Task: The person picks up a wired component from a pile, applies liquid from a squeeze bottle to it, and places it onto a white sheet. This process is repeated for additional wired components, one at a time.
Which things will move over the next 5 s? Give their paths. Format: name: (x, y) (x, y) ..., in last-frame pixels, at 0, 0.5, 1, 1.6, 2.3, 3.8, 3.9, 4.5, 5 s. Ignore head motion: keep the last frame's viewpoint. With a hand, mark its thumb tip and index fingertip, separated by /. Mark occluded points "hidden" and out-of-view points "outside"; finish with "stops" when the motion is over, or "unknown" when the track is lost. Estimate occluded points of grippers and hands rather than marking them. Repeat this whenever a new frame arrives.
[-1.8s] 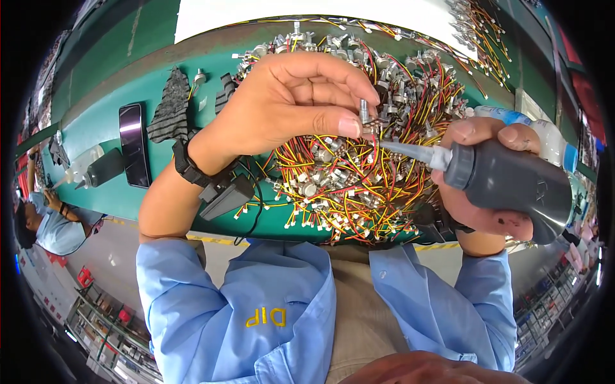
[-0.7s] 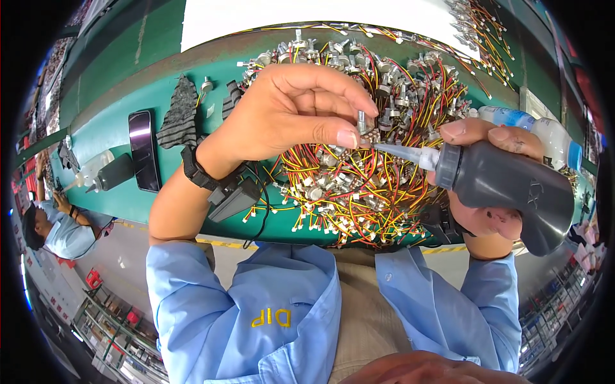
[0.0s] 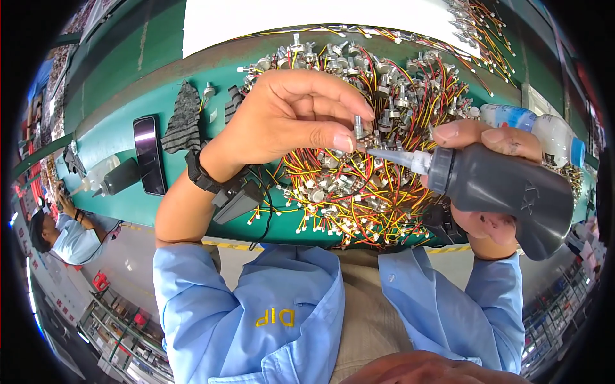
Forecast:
dark gray squeeze bottle: (498, 184) (500, 183) (502, 183) (535, 176) (531, 169) (512, 161) (512, 160) (506, 154) (507, 156)
wired metal potentiometer: (363, 138) (362, 137) (361, 138) (353, 128) outside hidden hidden hidden hidden
left hand: (346, 143)/(359, 113) (343, 140)/(362, 110) (344, 141)/(360, 112) (333, 135)/(347, 105) outside (354, 97)/(378, 78) (360, 103)/(384, 87) (351, 158)/(365, 144) (119, 154)/(162, 162)
right hand: (487, 254)/(501, 138) (491, 251)/(502, 133) (503, 259)/(507, 138) (534, 234)/(542, 112) (508, 167)/(541, 139) (489, 154)/(534, 133) (489, 153)/(533, 133) (483, 145)/(526, 128) (484, 149)/(529, 131)

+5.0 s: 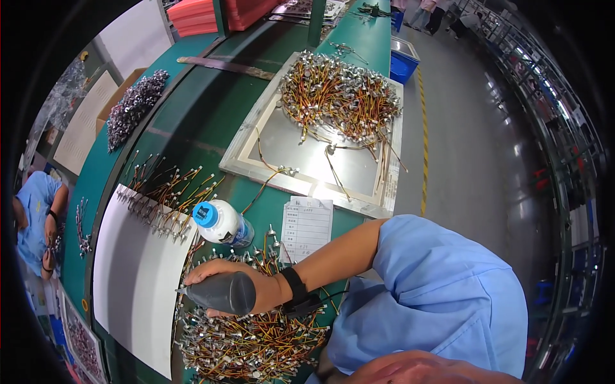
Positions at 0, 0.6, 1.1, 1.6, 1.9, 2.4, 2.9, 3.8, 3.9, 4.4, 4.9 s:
dark gray squeeze bottle: (221, 292) (224, 340) (217, 279) (219, 289) (218, 290) (217, 290) (218, 289) (227, 293) (236, 302) (240, 300) (235, 297)
wired metal potentiometer: hidden hidden (216, 331) (216, 334) (216, 334) (216, 334) (215, 334) (203, 340) (178, 349) (104, 219) (127, 207)
left hand: outside (217, 351)/(212, 346) (217, 338)/(207, 323) (216, 340)/(207, 323) (215, 340)/(207, 323) (215, 340)/(207, 323) (215, 340)/(207, 323) (204, 349)/(196, 334) (176, 357)/(171, 345) (104, 230)/(104, 224) (125, 211)/(124, 212)
right hand: (215, 314)/(199, 281) (239, 352)/(202, 333) (226, 291)/(200, 268) (225, 306)/(204, 280) (226, 308)/(203, 280) (226, 309)/(203, 280) (226, 308)/(204, 280) (243, 323)/(201, 283) (249, 332)/(207, 288) (242, 327)/(210, 283) (239, 327)/(205, 280)

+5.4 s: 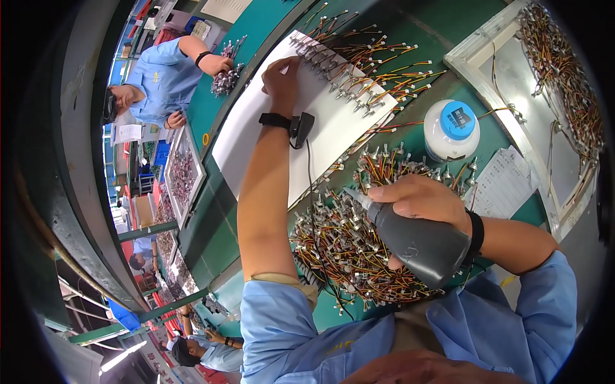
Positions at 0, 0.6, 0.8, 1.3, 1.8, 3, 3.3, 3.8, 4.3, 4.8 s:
dark gray squeeze bottle: (419, 240) (405, 233) (404, 235) (400, 238) (399, 240) (418, 224) (417, 225) (419, 224) (424, 221) (419, 224)
wired metal potentiometer: hidden hidden hidden hidden (311, 257) (356, 238) stops
left hand: (295, 61)/(291, 61) (319, 205)/(329, 192) (306, 228)/(309, 213) (305, 253)/(311, 241) (308, 258)/(312, 252) (352, 244)/(344, 222) stops
right hand: (389, 263)/(402, 208) (387, 252)/(396, 199) (392, 252)/(398, 197) (387, 254)/(397, 194) (388, 254)/(398, 198) (446, 263)/(399, 184) (431, 257)/(399, 180) (428, 255)/(400, 179) (441, 247)/(405, 181) (430, 250)/(406, 188)

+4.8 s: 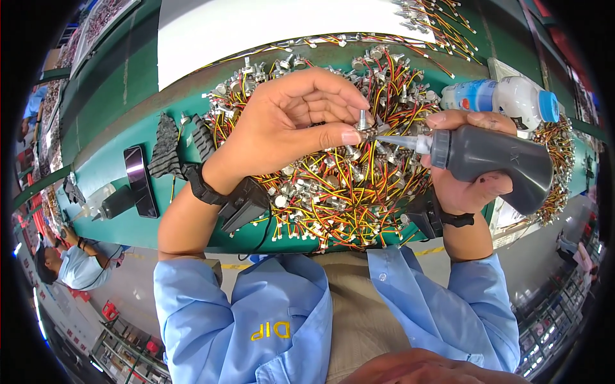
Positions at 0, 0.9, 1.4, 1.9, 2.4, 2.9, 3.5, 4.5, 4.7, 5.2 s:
dark gray squeeze bottle: (490, 158) (512, 180) (505, 189) (492, 172) (487, 174) (510, 162) (495, 173) (490, 169) (492, 169) (443, 154)
wired metal potentiometer: (365, 131) (321, 110) outside outside outside hidden hidden hidden hidden hidden
wired metal potentiometer: hidden hidden hidden hidden hidden hidden hidden hidden (285, 97) (374, 141)
left hand: (352, 137)/(362, 103) (312, 110)/(314, 86) outside outside outside (376, 1)/(390, 1) (385, 60)/(394, 52) (275, 137)/(293, 109) (274, 118)/(292, 92) (361, 144)/(370, 134)
right hand: (501, 191)/(488, 116) (503, 213)/(521, 134) (455, 210)/(520, 147) (450, 198)/(501, 128) (444, 198)/(496, 129) (457, 144)/(532, 135) (441, 156)/(521, 142) (439, 154)/(518, 133) (441, 152)/(518, 132) (400, 155)/(465, 114)

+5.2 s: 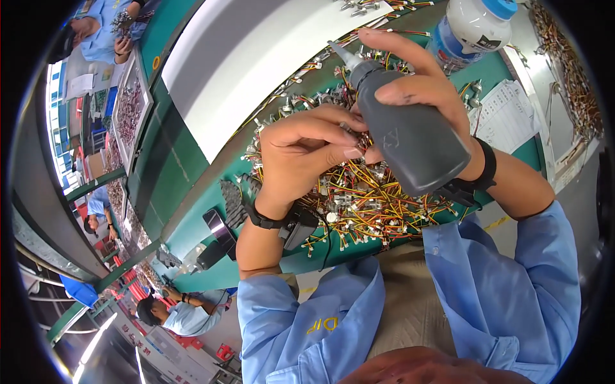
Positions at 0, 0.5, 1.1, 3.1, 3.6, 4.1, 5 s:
dark gray squeeze bottle: (408, 130) (490, 106) (477, 104) (483, 102) (545, 140) (589, 143) (559, 121)
wired metal potentiometer: (361, 144) (347, 118) (351, 125) (350, 128) (300, 129) outside hidden
left hand: (354, 151)/(353, 141) (342, 128)/(333, 99) (343, 136)/(337, 100) (341, 138)/(334, 103) (293, 140)/(282, 114) outside outside
right hand: (379, 148)/(396, 86) (512, 183)/(460, 50) (493, 174)/(441, 68) (488, 166)/(446, 59) (538, 222)/(527, 74) unknown

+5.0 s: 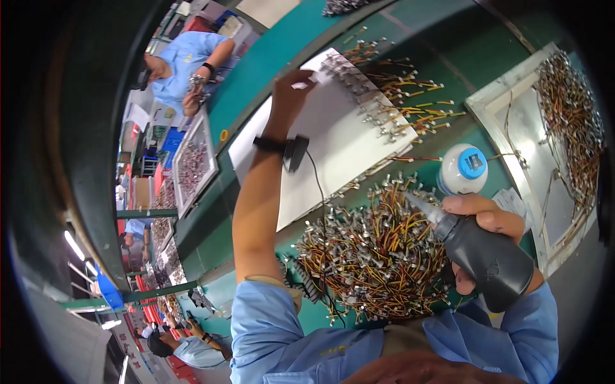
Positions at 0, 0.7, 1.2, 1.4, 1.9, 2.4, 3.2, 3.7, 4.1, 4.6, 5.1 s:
dark gray squeeze bottle: (484, 257) (447, 272) (409, 258) (388, 262) (436, 243) (421, 253) (424, 251) (425, 251) (424, 250) (437, 248) (503, 269)
wired metal potentiometer: hidden (338, 259) (368, 258) (368, 263) (365, 246) (365, 252) (364, 251) (364, 252) (364, 252) (361, 249) (272, 113)
left hand: (319, 89)/(319, 82) (334, 264)/(336, 253) (358, 262)/(361, 251) (363, 267)/(364, 256) (361, 252)/(358, 227) (362, 258)/(358, 233) (362, 258)/(357, 232) (361, 258)/(357, 231) (362, 259)/(358, 232) (358, 257)/(354, 234) (264, 122)/(269, 116)
right hand: (458, 301)/(486, 216) (421, 292)/(444, 238) (392, 269)/(402, 240) (379, 270)/(374, 253) (437, 274)/(420, 206) (414, 285)/(404, 221) (414, 289)/(405, 231) (412, 287)/(405, 228) (413, 279)/(408, 224) (427, 277)/(423, 212) (484, 323)/(520, 236)

